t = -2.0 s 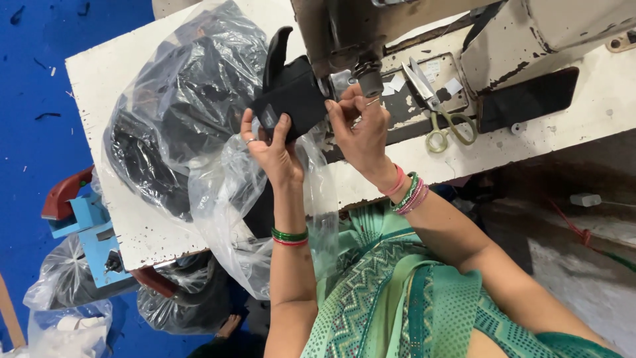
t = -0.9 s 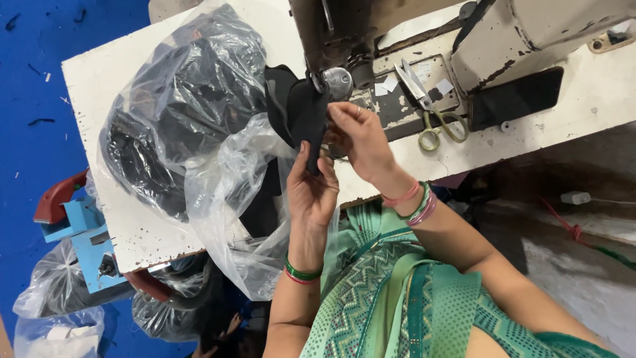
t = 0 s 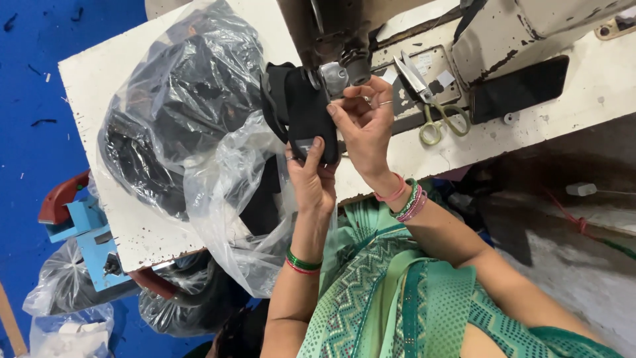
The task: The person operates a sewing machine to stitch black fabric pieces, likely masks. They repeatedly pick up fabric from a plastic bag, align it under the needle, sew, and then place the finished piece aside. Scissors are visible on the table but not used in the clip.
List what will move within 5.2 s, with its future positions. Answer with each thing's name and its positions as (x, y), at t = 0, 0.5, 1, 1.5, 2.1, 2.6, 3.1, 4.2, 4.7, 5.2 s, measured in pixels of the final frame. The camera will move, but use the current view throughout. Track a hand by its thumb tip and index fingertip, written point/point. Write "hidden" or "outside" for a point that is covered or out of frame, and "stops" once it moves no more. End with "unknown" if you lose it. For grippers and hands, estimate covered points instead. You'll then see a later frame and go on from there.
black fabric piece with logo: (310, 117) (295, 98) (280, 75) (289, 84) stops
black fabric piece with logo: (262, 202) (262, 202) (262, 202) (260, 174) (230, 192) (305, 167) (330, 184) (294, 106) (287, 88) (287, 94)
clear crumpled plastic bag: (248, 202) (248, 202) (248, 202) (248, 202) (244, 187) (246, 196) stops
left hand: (319, 142)/(302, 133) (306, 123)/(283, 114) (299, 102)/(269, 90) (269, 197)/(265, 194) (234, 196)/(208, 178) (348, 208)/(316, 161) (320, 170)/(310, 156) (286, 78)/(278, 70) (294, 113)/(272, 98) (306, 118)/(295, 90)
right hand: (332, 108)/(357, 82) (398, 82)/(409, 74) (540, 39)/(588, 16) (393, 86)/(389, 71) (367, 69)/(365, 50) (342, 186)/(333, 153) (378, 185)/(377, 168) (340, 121)/(360, 109) (324, 120)/(338, 111) (589, 15)/outside

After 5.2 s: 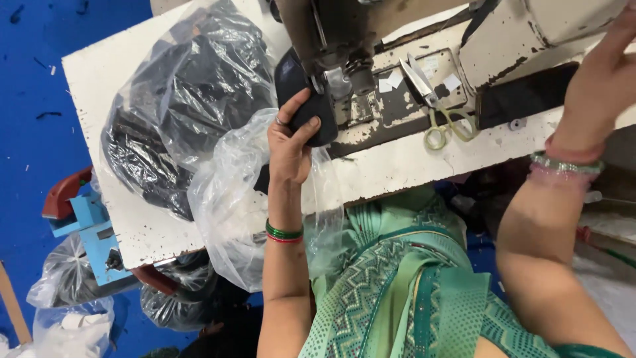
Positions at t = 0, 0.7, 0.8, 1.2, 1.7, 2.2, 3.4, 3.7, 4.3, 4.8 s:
black fabric piece with logo: (303, 99) (299, 87) (298, 84) (295, 75) (298, 106) (298, 101) (307, 119) (311, 114) (283, 93) (285, 97)
left hand: (316, 121)/(305, 92) (313, 115)/(298, 80) (313, 111)/(297, 74) (314, 98)/(291, 63) (311, 119)/(297, 97) (293, 113)/(263, 98) (314, 140)/(300, 130) (324, 134)/(308, 120) (299, 108)/(279, 89) (274, 122)/(288, 125)
right hand: (613, 21)/outside (333, 112)/(329, 114) (327, 107)/(325, 114) (333, 103)/(330, 109) (323, 126)/(325, 122) (325, 108)/(343, 104) (331, 107)/(334, 101) (338, 103)/(349, 91) (576, 24)/(585, 23) (586, 39)/(577, 34)

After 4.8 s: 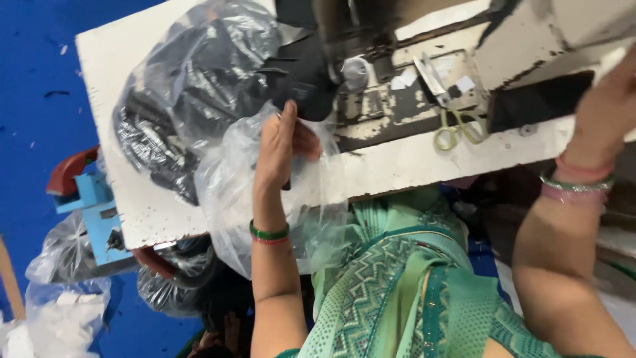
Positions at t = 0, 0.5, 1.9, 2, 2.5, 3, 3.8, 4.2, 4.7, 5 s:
black fabric piece with logo: (283, 161) (279, 162) (374, 182) (371, 173) (346, 111) (341, 85) (335, 68) (334, 57) (318, 55) (310, 83)
left hand: (293, 108)/(306, 113) (289, 150)/(266, 150) (345, 165)/(339, 145) (346, 156)/(341, 137) (324, 89)/(315, 74) (332, 111)/(312, 92) (342, 110)/(327, 65) (339, 95)/(325, 49) (337, 85)/(314, 47) (330, 103)/(307, 74)
right hand: (620, 47)/(611, 41) (344, 192)/(337, 189) (423, 199)/(422, 190) (416, 191)/(422, 183) (385, 127)/(405, 117) (360, 116)/(374, 114) unknown

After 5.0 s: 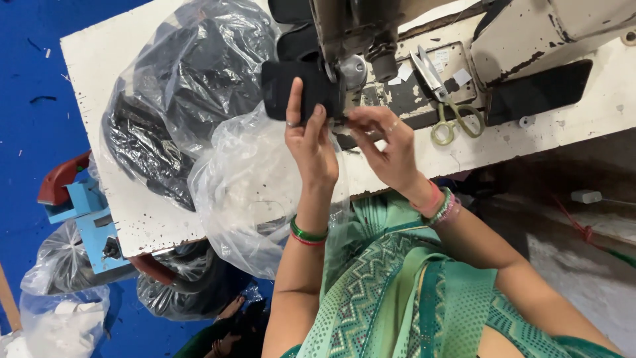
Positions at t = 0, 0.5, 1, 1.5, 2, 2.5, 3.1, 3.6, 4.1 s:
black fabric piece with logo: (302, 89) (302, 91) (305, 93) (295, 93) (302, 101) (314, 112) (314, 98) (294, 68) (290, 86)
left hand: (322, 107)/(298, 80) (318, 110)/(302, 85) (301, 105)/(271, 88) (286, 104)/(249, 91) (296, 114)/(274, 98) (317, 130)/(303, 121) (322, 121)/(298, 114) (304, 85)/(271, 78) (293, 172)/(287, 169)
right hand: (355, 129)/(356, 113) (341, 115)/(344, 102) (334, 108)/(339, 109) (339, 98)/(356, 95) (340, 100)/(346, 99) (339, 105)/(340, 102) (351, 101)/(358, 91) unknown

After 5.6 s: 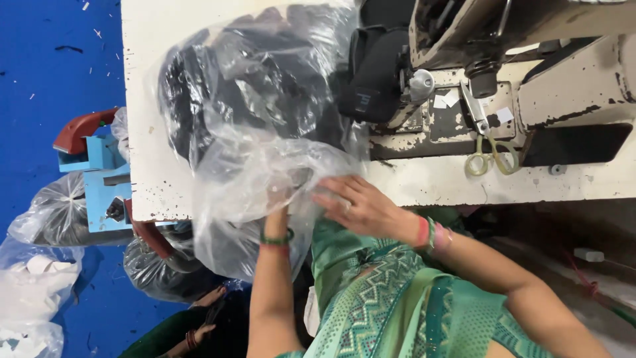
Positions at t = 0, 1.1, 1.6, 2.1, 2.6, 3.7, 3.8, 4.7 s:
black fabric piece with logo: hidden (396, 177) (416, 206) (407, 164) (390, 115) (379, 96) (378, 92) (372, 67)
clear crumpled plastic bag: (270, 199) (303, 205) stops
left hand: (299, 190)/(280, 172) (403, 213)/(371, 172) (398, 186)/(399, 174) (405, 137)/(400, 125) (393, 78)/(387, 72) (398, 130)/(391, 80) (399, 128)/(391, 77) (407, 103)/(392, 51)
right hand: (329, 212)/(313, 193) (417, 182)/(413, 162) (459, 234)/(464, 226) (441, 187)/(456, 188) (421, 134)/(439, 132) outside unknown

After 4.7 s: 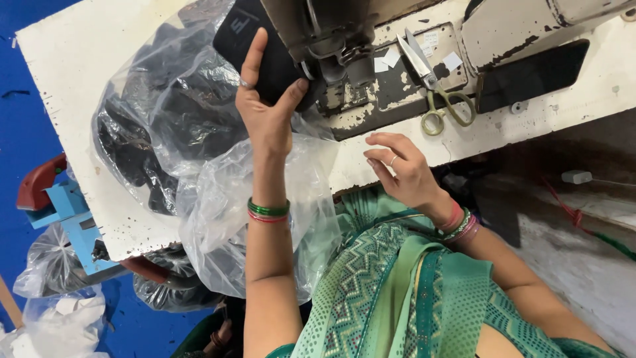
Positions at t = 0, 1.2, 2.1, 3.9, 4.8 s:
black fabric piece with logo: (266, 55) (273, 92) (291, 107) (279, 58) (279, 58)
clear crumpled plastic bag: (256, 217) (256, 217) (256, 217) (256, 217) (237, 197)
left hand: (309, 86)/(271, 34) (299, 102)/(274, 80) (285, 122)/(275, 110) (278, 226)/(284, 222) (257, 179)/(240, 157)
right hand: (372, 159)/(369, 153) (320, 103)/(323, 117) (319, 102)/(315, 98) unknown

